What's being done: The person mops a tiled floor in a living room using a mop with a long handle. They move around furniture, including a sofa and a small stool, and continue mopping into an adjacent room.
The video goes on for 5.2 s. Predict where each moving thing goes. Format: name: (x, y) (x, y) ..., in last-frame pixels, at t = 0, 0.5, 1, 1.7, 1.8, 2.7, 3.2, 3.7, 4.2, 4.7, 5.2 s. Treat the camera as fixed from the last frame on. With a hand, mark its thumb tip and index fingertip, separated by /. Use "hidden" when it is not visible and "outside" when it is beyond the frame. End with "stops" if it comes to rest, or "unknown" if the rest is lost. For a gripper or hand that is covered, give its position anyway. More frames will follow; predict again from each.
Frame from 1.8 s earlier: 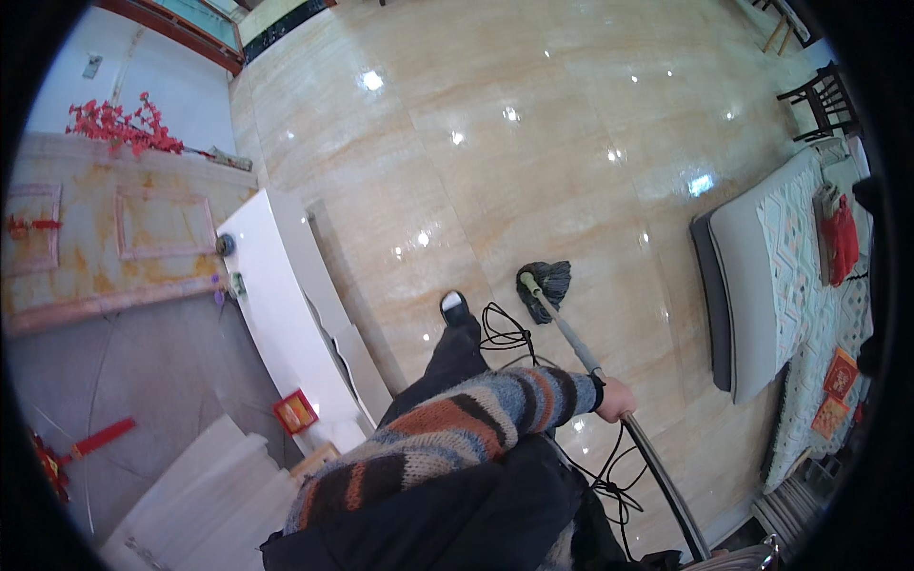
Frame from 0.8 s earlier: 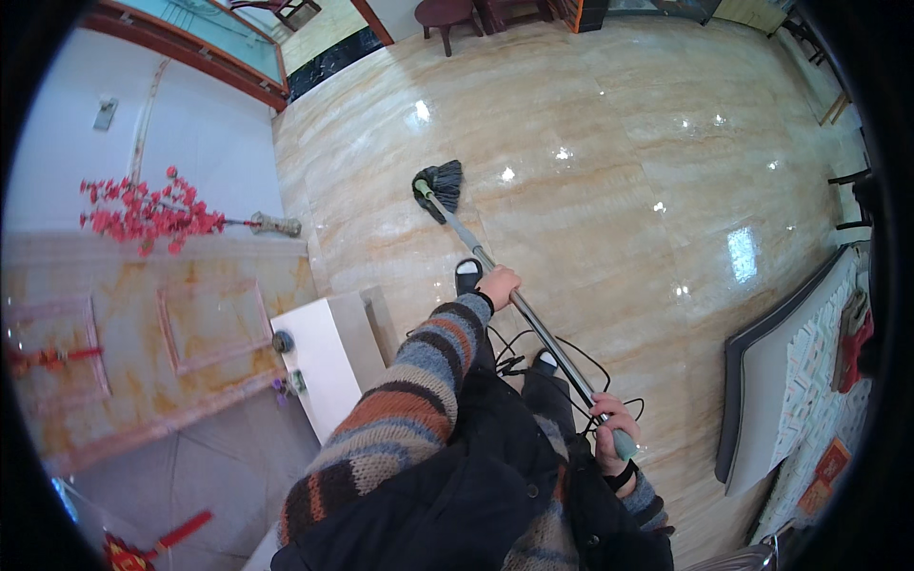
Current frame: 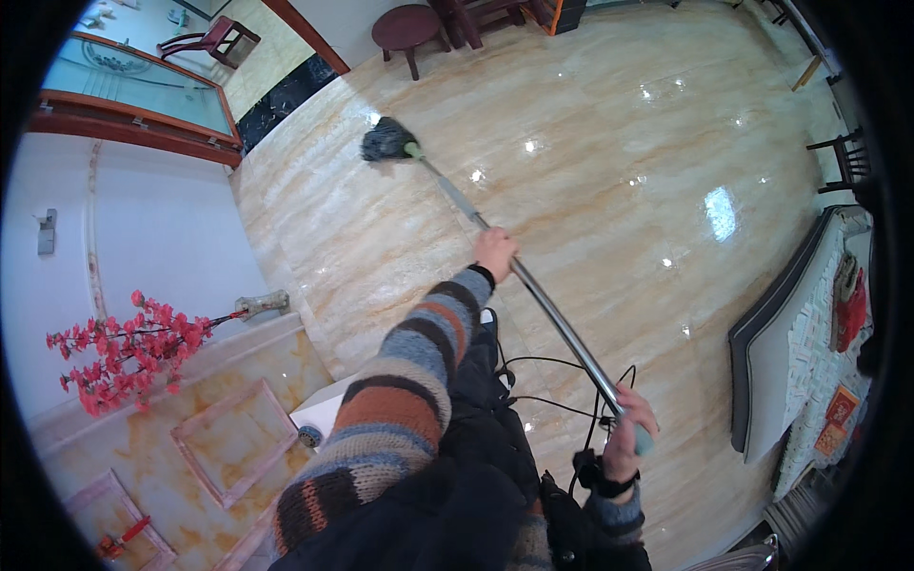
long-handled string mop: (488, 234) (608, 410) (578, 412) (340, 154) (349, 144) (529, 464) (419, 389) (291, 224) (400, 321) (512, 494) (588, 442)
left hand: (514, 257)/(511, 256) (617, 426)/(624, 419) (590, 450)/(589, 444) (362, 184)/(360, 182) (371, 176)/(368, 175) (549, 486)/(553, 483) (445, 438)/(446, 430) (316, 245)/(313, 241) (422, 341)/(419, 335) (495, 503)/(502, 501) (540, 457)/(543, 452)
right hand: (621, 425)/(623, 417) outside outside (410, 278)/(418, 273) (424, 287)/(431, 283) outside outside (338, 363)/(341, 359) outside outside outside

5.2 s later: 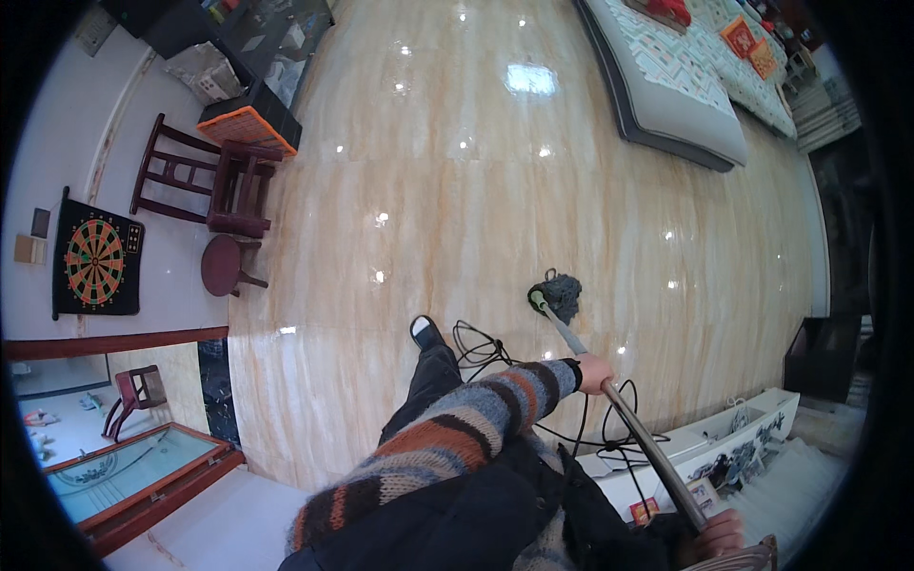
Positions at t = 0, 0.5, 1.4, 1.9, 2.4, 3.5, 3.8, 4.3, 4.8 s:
long-handled string mop: (587, 360) (481, 193) (281, 119) (217, 256) (167, 287) (145, 319) (147, 325) (144, 334) (177, 319)
dark red wooden chair: (223, 184) (223, 184) (223, 184) (223, 184) (223, 184) (200, 188) (207, 187) (220, 173) (301, 127)
left hand: (600, 389)/(597, 384) (522, 251)/(517, 245) (345, 142)/(334, 147) (286, 264)/(281, 269) (227, 290)/(224, 293) (137, 333)/(139, 333) (138, 342)/(141, 342) (138, 339)/(143, 341) (173, 323)/(177, 329)
right hand: (719, 555)/(727, 553) (719, 319)/(721, 324) (329, 12)/(341, 14) (211, 127)/(221, 122) (157, 170)/(157, 167) (157, 170)/(149, 169) (172, 162)/(168, 164) (211, 144)/(207, 146) (322, 76)/(317, 75)

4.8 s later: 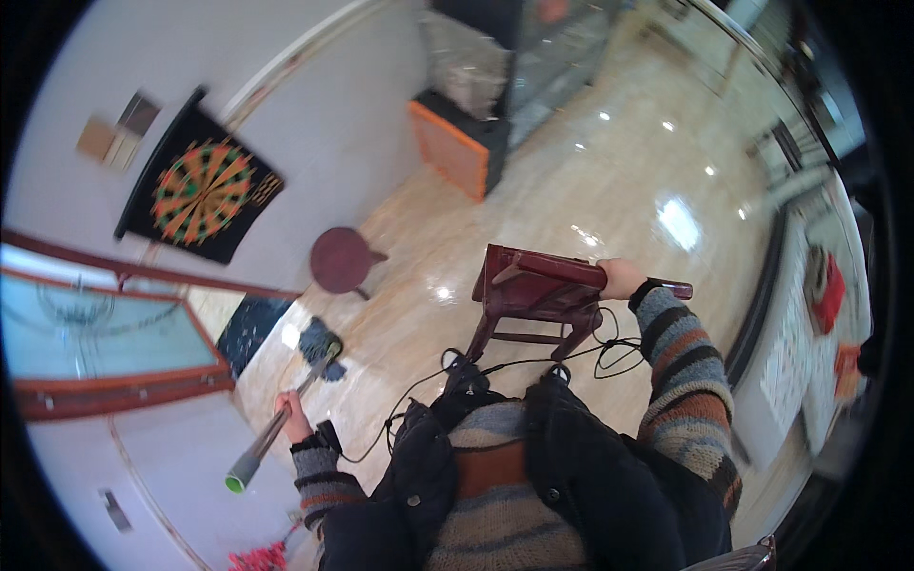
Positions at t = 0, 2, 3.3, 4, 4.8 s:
long-handled string mop: (300, 390) (251, 456) (220, 414) (210, 370) (250, 315)
dark red wooden chair: (540, 293) hidden (681, 376) stops
left hand: (294, 392)/(296, 402) (185, 502)/(196, 507) (170, 409)/(174, 418) (164, 345)/(167, 354) (251, 294)/(254, 307)
right hand: (604, 292)/(599, 276) (523, 267)/(523, 266) (458, 271)/(459, 272) (486, 336)/(485, 337) (352, 263)/(358, 247)

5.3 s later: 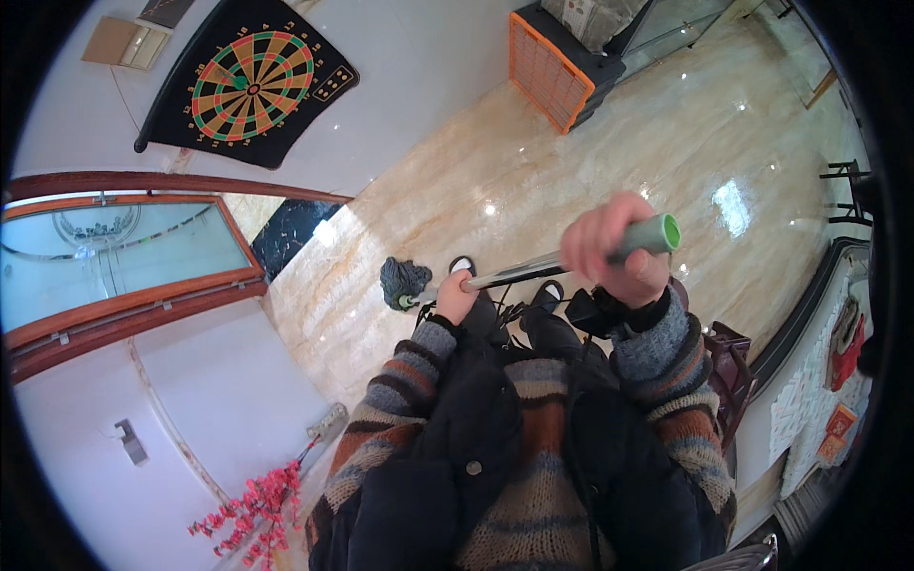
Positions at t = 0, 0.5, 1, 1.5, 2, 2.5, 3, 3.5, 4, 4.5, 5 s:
long-handled string mop: (464, 287) (499, 202) (559, 123) (613, 223) (654, 369) (592, 253) (504, 118) (397, 141) (350, 215) (414, 190) (561, 221)
left hand: (477, 284)/(471, 284) (526, 219)/(522, 219) (576, 163)/(574, 163) (609, 258)/(612, 251) (646, 394)/(645, 390) (598, 295)/(599, 290) (553, 154)/(548, 151) (469, 157)/(462, 159) (389, 234)/(383, 233) (466, 218)/(458, 215) (591, 265)/(586, 257)
right hand: (630, 270)/(600, 234) (724, 320)/(721, 312) (649, 273)/(658, 282) (695, 435)/(696, 438) (704, 569)/(710, 564) (719, 464)/(701, 468) (644, 217)/(659, 234) (545, 27)/(572, 47) (446, 163)/(452, 166) (589, 230)/(598, 248) (669, 476)/(677, 469)

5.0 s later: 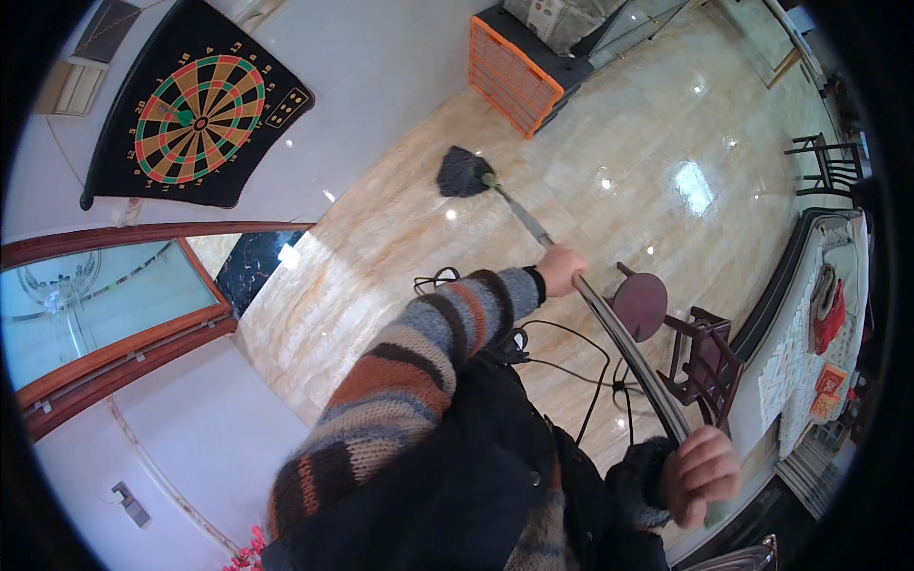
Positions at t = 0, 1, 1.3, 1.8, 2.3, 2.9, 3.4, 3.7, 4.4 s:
long-handled string mop: (554, 253) (569, 376) (444, 351) (348, 322) (501, 340) (588, 396) (439, 410) (323, 364) (486, 434)
left hand: (577, 283)/(572, 276) (594, 390)/(589, 386) (481, 364)/(476, 359) (385, 323)/(378, 324) (539, 341)/(531, 335) (613, 392)/(613, 386) (483, 427)/(478, 419) (360, 366)/(355, 360) (510, 414)/(505, 409)
right hand: (692, 509)/(696, 497) (719, 559)/(705, 558) (667, 501)/(647, 503) (538, 385)/(535, 386) (657, 550)/(660, 539) outside outside (450, 471)/(452, 470) outside

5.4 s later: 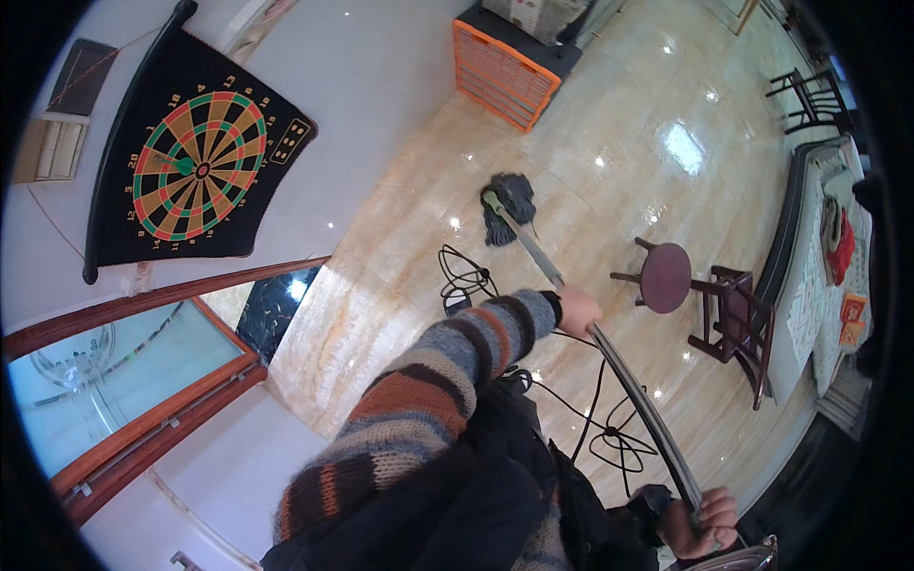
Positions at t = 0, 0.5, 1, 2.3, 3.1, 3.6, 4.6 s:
long-handled string mop: (568, 294) (457, 216) (329, 315) (535, 476) (306, 412) (310, 418) (318, 402)
left hand: (585, 331)/(581, 324) (516, 238)/(509, 233) (405, 313)/(392, 311) (592, 446)/(587, 443) (352, 404)/(349, 400) (345, 395)/(345, 394) (350, 415)/(350, 415)
right hand: (712, 536)/(711, 534) (665, 478)/(675, 459) (490, 395)/(513, 378) outside (410, 563)/(410, 557) (398, 549)/(405, 546) (380, 549)/(388, 545)

